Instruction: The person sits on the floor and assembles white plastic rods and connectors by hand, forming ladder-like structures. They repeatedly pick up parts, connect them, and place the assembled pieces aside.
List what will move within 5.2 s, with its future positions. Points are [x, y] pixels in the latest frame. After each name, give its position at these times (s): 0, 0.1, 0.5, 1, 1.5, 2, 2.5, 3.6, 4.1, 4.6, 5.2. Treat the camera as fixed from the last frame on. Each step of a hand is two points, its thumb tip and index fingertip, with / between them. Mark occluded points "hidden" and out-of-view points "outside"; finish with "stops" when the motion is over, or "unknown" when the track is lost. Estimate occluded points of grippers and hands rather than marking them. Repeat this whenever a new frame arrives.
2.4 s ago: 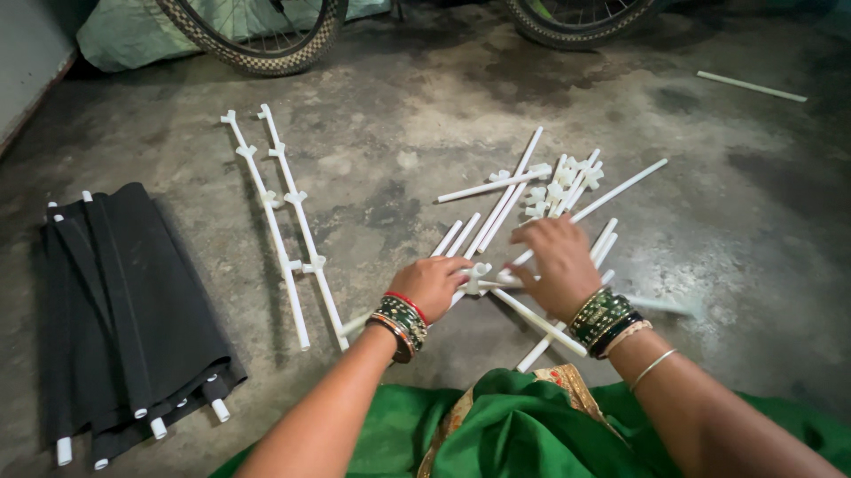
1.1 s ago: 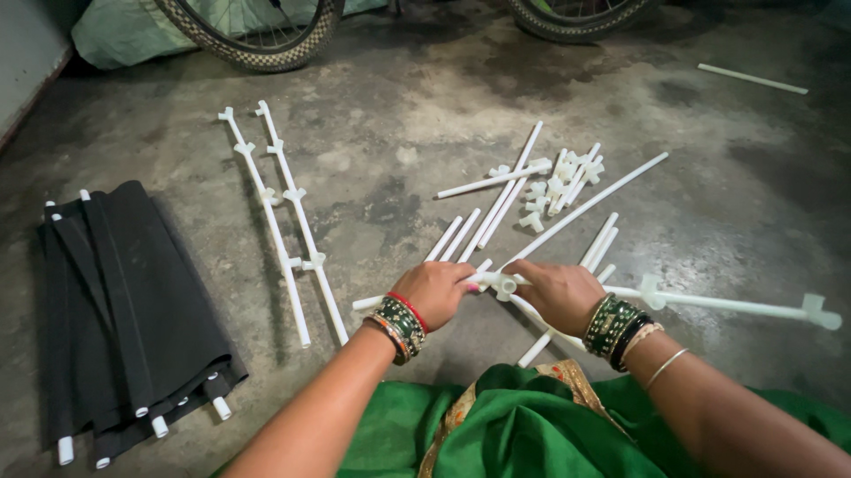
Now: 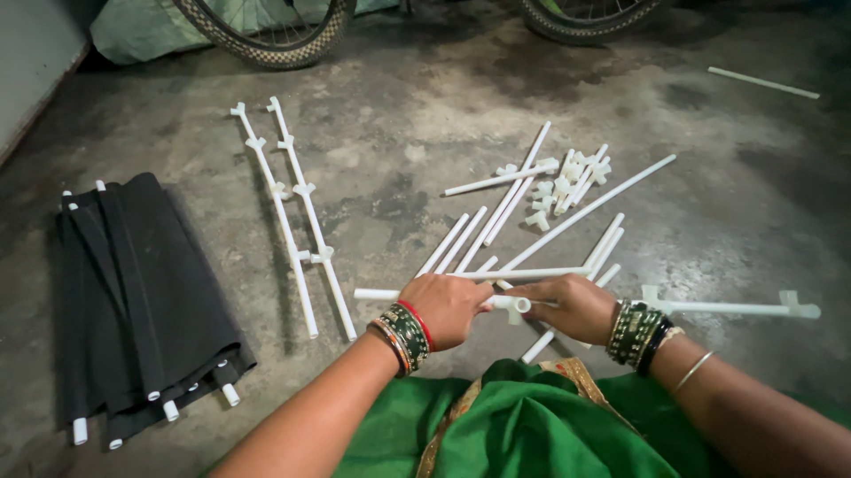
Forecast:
long white rod with connectors: [654, 304] [655, 305] [657, 278] [677, 285] [671, 268] [720, 248] [778, 338] [736, 302] [735, 312] [726, 307] [720, 307]
short white rod with connector: [436, 299] [439, 294] [444, 273] [457, 283] [464, 271] [505, 264] [562, 220] [507, 236] [497, 250] [487, 254] [487, 258]
white plastic connector: [539, 219] [539, 219] [539, 219] [539, 219] [539, 219] [539, 219] [531, 215] [445, 239] [433, 242] stops
left hand: [487, 306]/[479, 301] [487, 306]/[479, 301] [475, 277]/[470, 263] [482, 290]/[466, 286] [475, 278]/[464, 267] [483, 266]/[483, 260] [512, 245]/[525, 220] [433, 240]/[441, 227] [419, 235]/[429, 237] stops
right hand: [529, 314]/[504, 291] [530, 312]/[505, 290] [513, 294]/[519, 269] [522, 286]/[539, 288] [517, 279]/[532, 269] [533, 272]/[532, 262] [583, 237]/[586, 237] [539, 252]/[541, 240] [535, 267]/[532, 253] [527, 271]/[526, 258] [525, 276]/[525, 261]

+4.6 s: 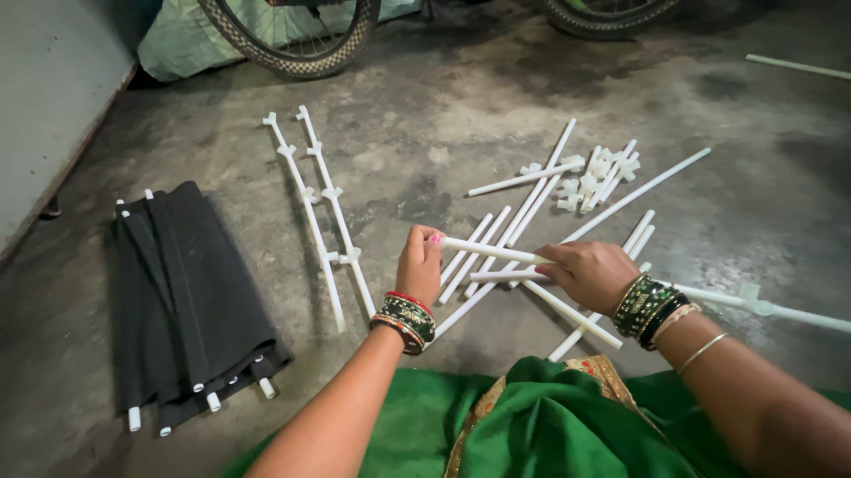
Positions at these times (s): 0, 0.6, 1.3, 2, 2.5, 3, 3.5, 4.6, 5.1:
long white rod with connectors: [749, 303] [743, 303] [753, 308] [742, 317] [693, 224] [789, 238] [796, 210] [795, 234] [768, 203]
short white rod with connector: [500, 252] [500, 257] [501, 270] [494, 269] [498, 232] [545, 252] [547, 258] [562, 265] [539, 247]
white plastic connector: [433, 242] [436, 245] [438, 257] [430, 255] [417, 234] [458, 254] [460, 273] [482, 271] [462, 256]
left hand: [436, 239]/[437, 240] [437, 239]/[442, 242] [442, 246]/[441, 249] [436, 244]/[440, 254] [420, 225]/[427, 230] [461, 245]/[466, 248] [461, 262]/[474, 273] [490, 263]/[482, 273] [468, 251]/[472, 252]
right hand: [540, 269]/[540, 256] [538, 274]/[538, 259] [537, 286]/[540, 276] [530, 285]/[538, 275] [651, 202]/[640, 210] [704, 228]/[669, 240] [704, 206]/[669, 235] [694, 235]/[665, 246] [612, 218]/[605, 221]

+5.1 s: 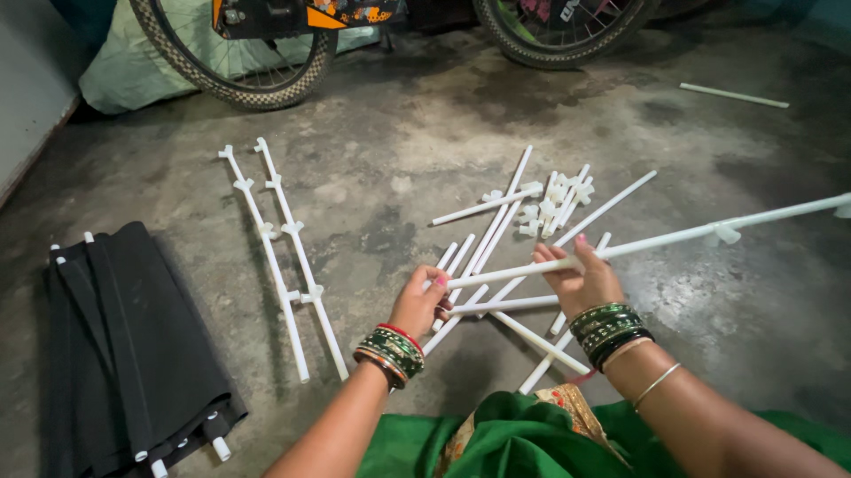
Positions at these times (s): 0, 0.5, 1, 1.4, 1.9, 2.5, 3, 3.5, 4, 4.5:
long white rod with connectors: [725, 226] [798, 259] [788, 261] [786, 254] [752, 218] [828, 221] [827, 257] [817, 260] [817, 196] [793, 183]
short white rod with connector: [512, 272] [552, 242] [555, 247] [552, 252] [529, 266] [619, 250] [619, 257] [619, 256] [624, 239] [615, 237]
white plastic connector: [436, 284] [481, 239] [478, 245] [476, 253] [452, 281] [537, 262] stops
short white rod: [541, 343] [541, 343] [536, 351] [463, 285] [445, 260] [489, 270] [503, 294] [501, 284] [490, 293] [477, 298]
left hand: [442, 279]/[446, 280] [451, 318]/[450, 295] [535, 347]/[537, 347] [459, 303]/[450, 291] [457, 279]/[451, 271] [481, 282]/[487, 258] [499, 297]/[508, 270] [496, 294]/[503, 268] [490, 300]/[503, 273] [486, 297]/[498, 274]
right hand: [581, 242]/[574, 244] [637, 232]/[639, 231] [631, 237]/[633, 236] [624, 238]/[624, 235] [602, 237]/[608, 233] [560, 250]/[561, 251] [560, 250]/[556, 251] [563, 246]/[557, 246] stops

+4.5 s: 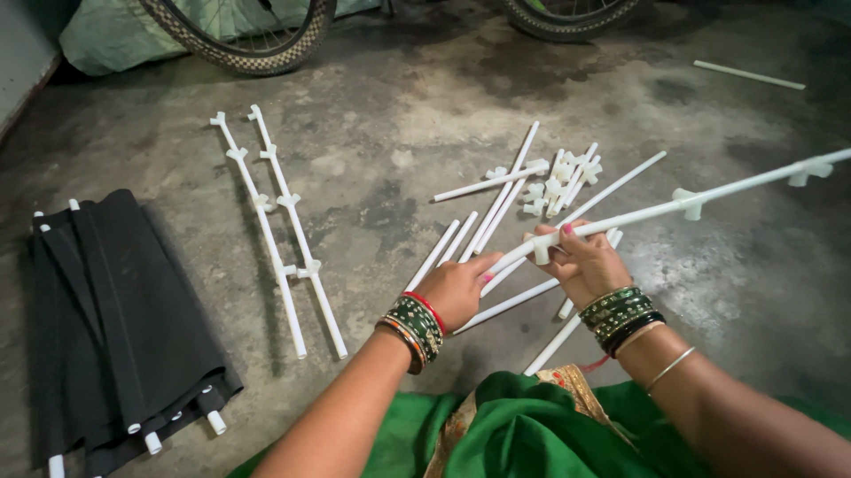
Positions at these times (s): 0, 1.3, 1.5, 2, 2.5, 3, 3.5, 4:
long white rod with connectors: [808, 166] [838, 122] [840, 136] [835, 181] [844, 177] outside outside outside
short white rod with connector: [621, 219] [642, 221] [635, 231] [621, 248] [625, 258] [692, 246] [742, 263] [741, 258]
white plastic connector: [543, 244] [546, 263] [543, 268] [534, 269] [543, 284] [596, 261] [623, 267] [626, 257]
short white rod: [485, 275] [491, 294] [488, 294] [484, 287] [495, 304] [530, 277] [568, 264] [562, 260]
white plastic connector: [533, 206] [533, 206] [533, 206] [533, 206] [533, 206] [533, 206] [516, 203] [498, 235]
left hand: [488, 276]/[500, 254] [501, 291]/[498, 314] [501, 291]/[500, 308] [498, 287]/[488, 286] [512, 300]/[501, 304] [485, 264]/[481, 258] [516, 233]/[535, 212] [489, 245]/[495, 236]
right hand: [565, 227]/[566, 226] [692, 176]/[662, 226] [681, 196]/[651, 238] [704, 218]/[658, 234] [686, 238]/[653, 245] [663, 239]/[647, 245] [691, 249]/[681, 255] [701, 247]/[685, 251]

